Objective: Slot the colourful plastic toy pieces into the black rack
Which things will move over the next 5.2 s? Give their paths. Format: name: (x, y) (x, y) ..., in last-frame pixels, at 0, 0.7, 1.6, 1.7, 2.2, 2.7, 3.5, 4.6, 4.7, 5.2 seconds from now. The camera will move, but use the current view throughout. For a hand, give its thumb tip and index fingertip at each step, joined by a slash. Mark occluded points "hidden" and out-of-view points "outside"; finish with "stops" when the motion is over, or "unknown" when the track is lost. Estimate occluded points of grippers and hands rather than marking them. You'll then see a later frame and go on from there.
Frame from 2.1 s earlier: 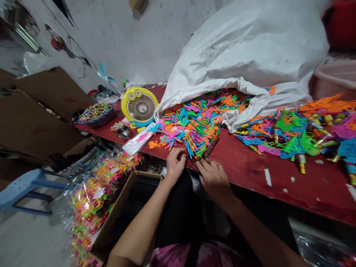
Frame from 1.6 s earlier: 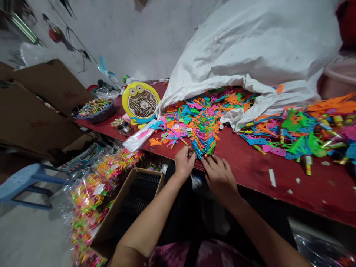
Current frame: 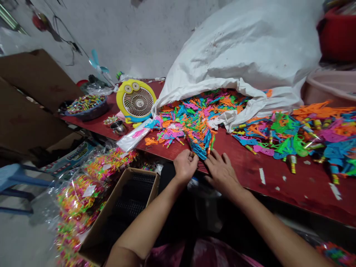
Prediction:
black grid rack with toy pieces: (200, 144) (206, 138) (204, 149) (204, 149) (201, 150) (203, 146) stops
left hand: (195, 156)/(192, 161) (207, 148)/(206, 150) (190, 162)/(192, 157) (195, 166)/(198, 160) (197, 169)/(196, 158) (185, 163)/(191, 153) (179, 165)/(188, 153) (179, 164)/(188, 159) stops
right hand: (207, 173)/(200, 157) (203, 174)/(198, 160) (227, 181)/(220, 163) (227, 181)/(219, 163) (218, 178)/(210, 163) (215, 182)/(206, 167) (215, 174)/(204, 159) (215, 176)/(203, 161) stops

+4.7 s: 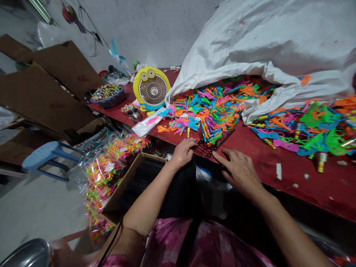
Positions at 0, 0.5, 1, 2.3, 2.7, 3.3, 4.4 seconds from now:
black grid rack with toy pieces: (214, 133) (215, 134) (228, 133) (220, 132) (219, 133) (219, 130) (224, 134)
left hand: (189, 151)/(198, 147) (191, 152)/(200, 148) (226, 157)/(221, 147) unknown
right hand: (225, 167)/(214, 153) (224, 166)/(216, 152) (231, 151)/(230, 148) (219, 143)/(241, 116) (222, 137)/(243, 118) (220, 139)/(234, 123) (231, 144)/(235, 140)

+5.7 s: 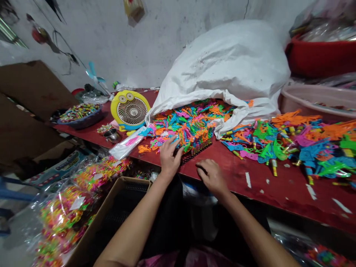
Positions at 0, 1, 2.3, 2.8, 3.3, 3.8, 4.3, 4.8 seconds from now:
black grid rack with toy pieces: (193, 142) (197, 144) (198, 146) (197, 148) (197, 146) (198, 145) (197, 143) (197, 146)
pink and blue plastic toy piece: hidden (231, 155) (214, 163) (207, 160) (201, 161) (201, 159) (198, 154) (200, 154)
left hand: (182, 148)/(180, 142) (194, 169)/(189, 160) (200, 176)/(193, 165) (200, 176)/(193, 165) (199, 176)/(193, 168) (200, 173)/(194, 169) (202, 154)/(197, 156) (201, 154)/(197, 157)
right hand: (200, 166)/(196, 165) (230, 164)/(233, 160) (206, 166)/(204, 164) (204, 165)/(202, 164) (202, 162)/(202, 161) (202, 160)/(205, 161) (201, 158)/(203, 159) (200, 157)/(202, 157)

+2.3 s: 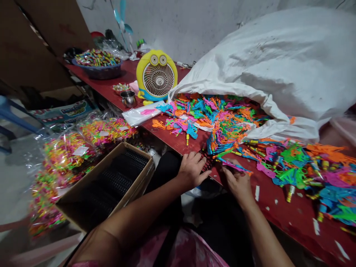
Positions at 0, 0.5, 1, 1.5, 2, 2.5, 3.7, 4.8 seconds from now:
black grid rack with toy pieces: (221, 144) (220, 145) (221, 143) (222, 143) (224, 140) (222, 143) (226, 135) (217, 137)
pink and blue plastic toy piece: (234, 166) (225, 161) (217, 159) (217, 157) (218, 151) (219, 152) hidden hidden
left hand: (212, 173)/(207, 159) (212, 173)/(207, 160) (212, 173)/(206, 163) (213, 170)/(207, 163) (226, 153)/(219, 153) (224, 153)/(218, 154) (234, 148)/(232, 149) (202, 146)/(198, 138)
right hand: (223, 166)/(221, 163) (220, 164)/(217, 162) (219, 160)/(217, 160) (219, 159)/(219, 160) (218, 156)/(218, 157) (217, 154)/(217, 155) (217, 155)/(212, 154) (223, 164)/(220, 159)

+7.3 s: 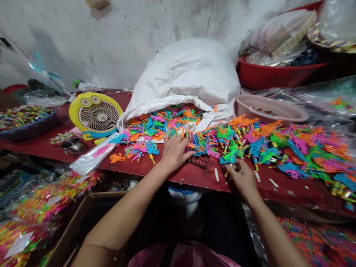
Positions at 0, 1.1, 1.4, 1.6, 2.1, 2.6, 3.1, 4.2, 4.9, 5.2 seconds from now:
black grid rack with toy pieces: (194, 151) (186, 152) (186, 149) (188, 148) (190, 149) (189, 150) (187, 154) (176, 154) stops
blue plastic toy piece: (229, 157) (206, 151) (197, 152) (197, 152) hidden hidden hidden hidden hidden hidden
left hand: (196, 153)/(190, 143) (193, 154)/(186, 151) (192, 153)/(185, 150) (192, 154)/(185, 150) (202, 148)/(201, 144) (200, 147)/(197, 148) (176, 157)/(175, 151) (161, 166)/(155, 158) (161, 165)/(161, 166) (162, 172)/(159, 165)
right hand: (225, 164)/(229, 164) (200, 157)/(202, 160) (198, 159)/(198, 162) (197, 158)/(196, 159) (196, 159)/(195, 159) (195, 159)/(194, 160) (203, 160)/(201, 157) (196, 162)/(194, 161) (195, 163)/(194, 162) (202, 162)/(199, 156)

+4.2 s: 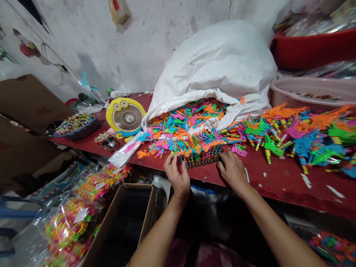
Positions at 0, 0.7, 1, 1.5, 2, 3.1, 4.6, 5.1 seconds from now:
black grid rack with toy pieces: (199, 152) (199, 152) (201, 152) (201, 150) (199, 151) (198, 153) (195, 148) (193, 145)
left hand: (184, 163)/(177, 155) (183, 162)/(183, 163) (185, 169)/(181, 162) (194, 163)/(177, 152) (202, 165)/(186, 152) (199, 167)/(187, 149) (204, 164)/(175, 148) (190, 159)/(182, 145)
right hand: (220, 161)/(218, 160) (219, 161)/(218, 160) (227, 161)/(224, 154) (222, 173)/(220, 166) (211, 182)/(206, 174) (237, 172)/(233, 167) (227, 155)/(226, 146) (207, 149)/(209, 134)

